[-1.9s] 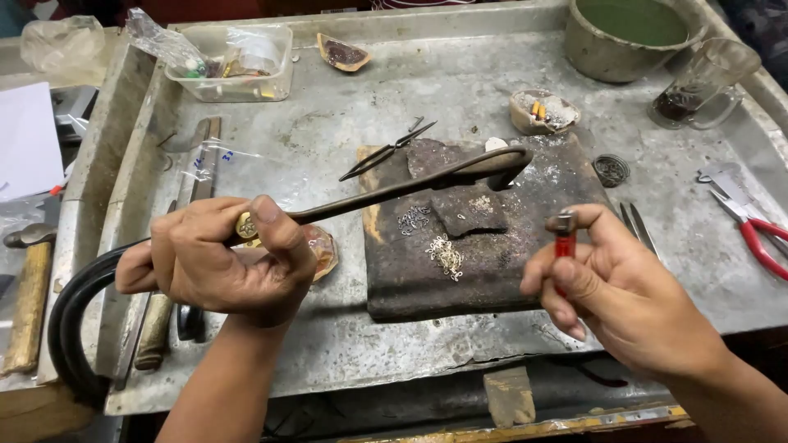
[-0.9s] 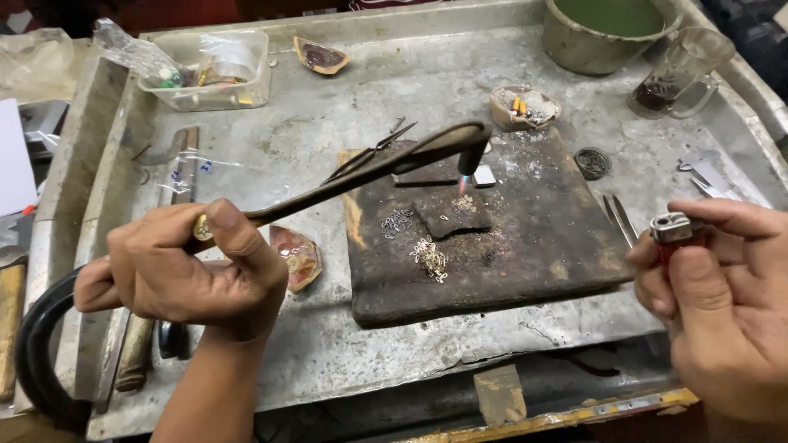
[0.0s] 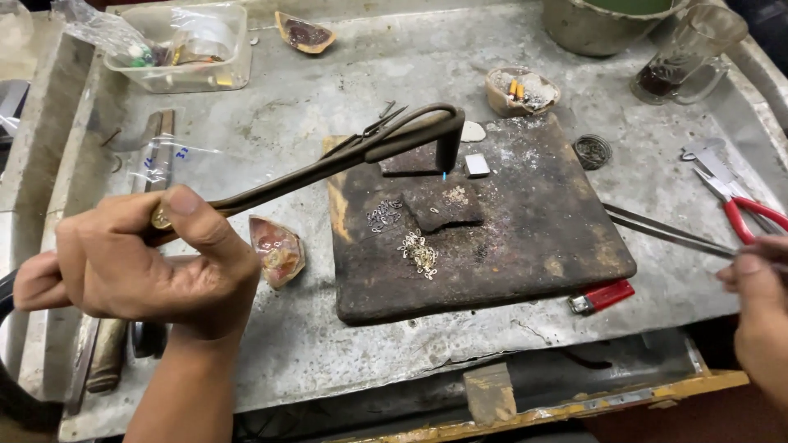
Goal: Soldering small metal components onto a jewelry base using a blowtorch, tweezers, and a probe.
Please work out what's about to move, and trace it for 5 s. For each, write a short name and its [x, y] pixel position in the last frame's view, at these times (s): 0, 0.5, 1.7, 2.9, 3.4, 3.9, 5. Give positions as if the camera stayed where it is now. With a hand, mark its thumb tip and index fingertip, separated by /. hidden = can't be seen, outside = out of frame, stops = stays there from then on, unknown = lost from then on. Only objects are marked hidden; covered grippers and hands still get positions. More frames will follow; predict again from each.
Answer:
brass blowtorch with black hose: [271, 190] [279, 191] [291, 192] [303, 208] [284, 180] [281, 188] [291, 215]
red lighter: [603, 297] [603, 297] [603, 297] [603, 297] [603, 297] [605, 312] [540, 252]
long steel tweezers: [689, 240] [624, 120] [520, 94] [529, 92] [622, 128] [627, 345] [585, 315]
left hand: [162, 198]/[178, 219] [173, 200]/[193, 220] [193, 174]/[191, 204] [183, 189]/[207, 233] [192, 164]/[180, 179] [181, 185]/[191, 219] [181, 215]/[190, 235]
right hand: [753, 256]/[749, 241] [613, 146]/[620, 125] [536, 190]/[537, 176] [558, 145]/[555, 134] [677, 215]/[668, 203] [626, 328]/[599, 313] [544, 253]/[503, 254]

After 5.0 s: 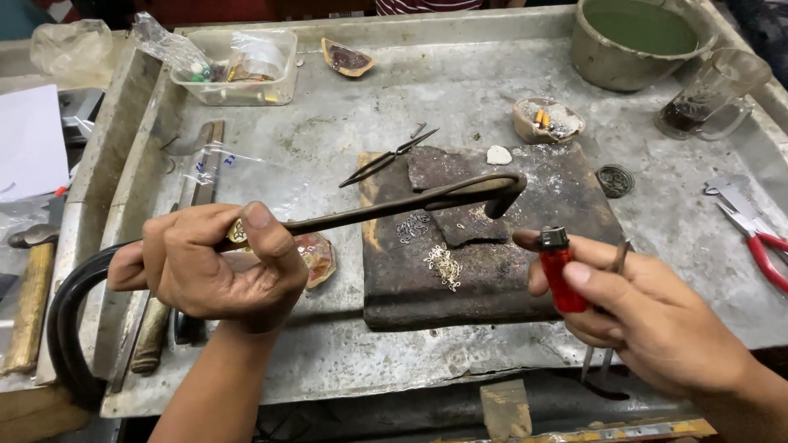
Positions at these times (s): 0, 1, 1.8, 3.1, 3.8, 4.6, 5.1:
brass blowtorch with black hose: [335, 219] [334, 221] [324, 205] [332, 191] [347, 221] [367, 232] [365, 226]
red lighter: [561, 271] [526, 251] [611, 328] stops
long steel tweezers: [608, 314] [574, 300] [721, 310] [574, 163] stops
left hand: [243, 212]/[247, 231] [242, 208]/[246, 231] [236, 200]/[244, 220] [247, 180]/[244, 196] [255, 213]/[251, 210] [268, 234]/[271, 222] [280, 224]/[266, 215]
right hand: [565, 271]/[525, 270] [532, 266]/[516, 225] [749, 242]/[736, 235] [543, 190]/[554, 169] [540, 195]/[550, 175] stops

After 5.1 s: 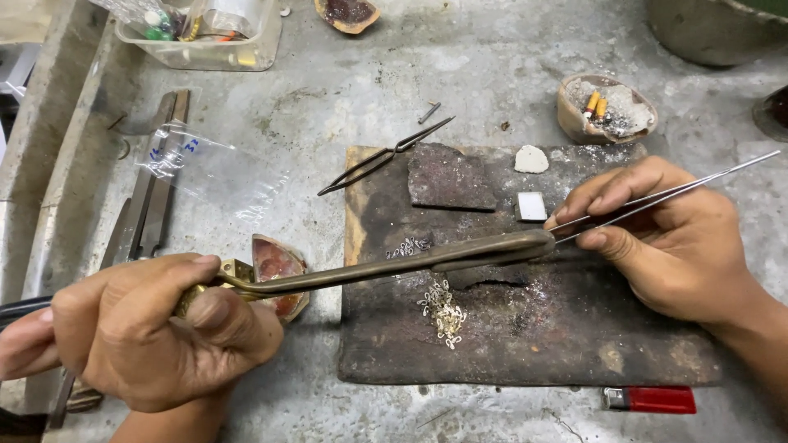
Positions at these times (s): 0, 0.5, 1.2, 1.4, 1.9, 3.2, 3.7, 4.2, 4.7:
brass blowtorch with black hose: [335, 277] [337, 276] [330, 290] [340, 297] [334, 290] [317, 281] stops
long steel tweezers: [650, 201] [650, 194] [636, 185] [627, 186] [625, 187] [623, 187] stops
left hand: [200, 294]/[197, 261] [210, 287]/[205, 258] [186, 292]/[193, 271] [203, 294]/[208, 272] [197, 286]/[202, 269] [166, 291]/[177, 259] [168, 288]/[179, 259] [173, 283]/[180, 260] [164, 287]/[172, 258]
right hand: [583, 240]/[601, 211] [601, 229]/[613, 199] [600, 209]/[595, 197] [595, 201]/[596, 201] [589, 204]/[590, 205] [587, 205]/[586, 206] stops

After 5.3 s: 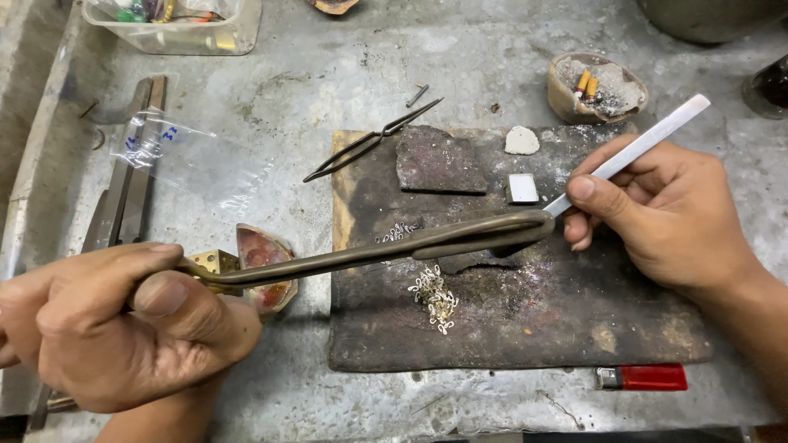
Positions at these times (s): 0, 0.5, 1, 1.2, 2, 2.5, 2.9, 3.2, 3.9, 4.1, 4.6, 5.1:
brass blowtorch with black hose: [308, 265] [321, 264] [312, 261] [281, 233] [250, 217] [251, 219] [304, 254] [323, 272] [322, 280] [320, 283] [304, 274] [313, 276]
long steel tweezers: [609, 167] [611, 168] [613, 165] [679, 137] [671, 144] [679, 143] [630, 170] [627, 173] [621, 174] stops
left hand: [154, 269]/[158, 251] [181, 269]/[176, 248] [165, 266]/[160, 244] [112, 246]/[139, 232] [106, 225]/[123, 224] [78, 224]/[141, 267] [156, 256]/[155, 250] [175, 279]/[168, 257] [172, 286]/[168, 262] [162, 288]/[164, 266] [142, 297]/[148, 261] [159, 277]/[168, 258]
right hand: [574, 186]/[573, 187] [573, 186]/[572, 187] [580, 183]/[578, 185] [631, 143]/[636, 144] [620, 154]/[631, 144] [626, 149]/[637, 142] [598, 184]/[593, 178] [587, 193]/[584, 186] stops

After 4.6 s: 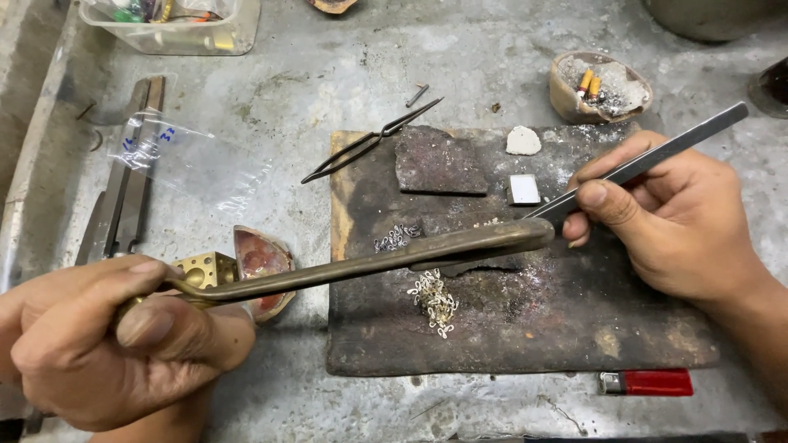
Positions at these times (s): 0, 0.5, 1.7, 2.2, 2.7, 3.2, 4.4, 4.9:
brass blowtorch with black hose: [302, 277] [312, 278] [271, 264] [287, 272] [291, 271] [303, 263] [302, 262] [296, 264]
long steel tweezers: [625, 174] [624, 173] [674, 207] [581, 311] [543, 316] [558, 325] [550, 326] [552, 325]
left hand: [134, 302]/[142, 263] [153, 280]/[164, 260] [139, 268]/[155, 283] [153, 276]/[170, 285] [157, 272]/[178, 277] [173, 265]/[193, 272] [126, 284]/[144, 262] [122, 286]/[133, 259]
right hand: [584, 192]/[583, 184] [587, 191]/[584, 186] [624, 209]/[660, 200] [623, 348]/[607, 316] [598, 353]/[558, 313] [611, 360]/[565, 331] [583, 382]/[572, 354] [590, 382]/[573, 352]

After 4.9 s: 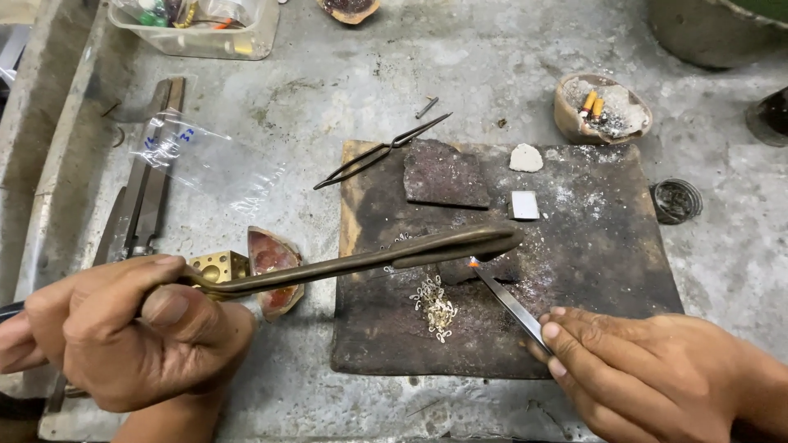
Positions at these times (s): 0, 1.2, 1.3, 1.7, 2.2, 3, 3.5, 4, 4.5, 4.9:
brass blowtorch with black hose: [310, 271] [315, 278] [314, 280] [311, 278] [308, 278] [310, 277] [314, 277] [312, 278] [298, 269] [268, 244]
left hand: [157, 288]/[162, 261] [155, 305]/[162, 272] [151, 306]/[160, 273] [144, 304]/[154, 270] [139, 307]/[152, 271] [145, 305]/[155, 270] [157, 303]/[164, 269] [151, 306]/[159, 270] [129, 302]/[141, 267] [76, 295]/[128, 261]
right hand: [576, 392]/[562, 363] [560, 378]/[572, 370] [561, 381]/[567, 368] [557, 373]/[569, 363] [558, 378]/[568, 367] [560, 382]/[564, 368] [558, 383]/[566, 368] [563, 391]/[563, 369] [556, 384]/[560, 367] [559, 384]/[562, 367]

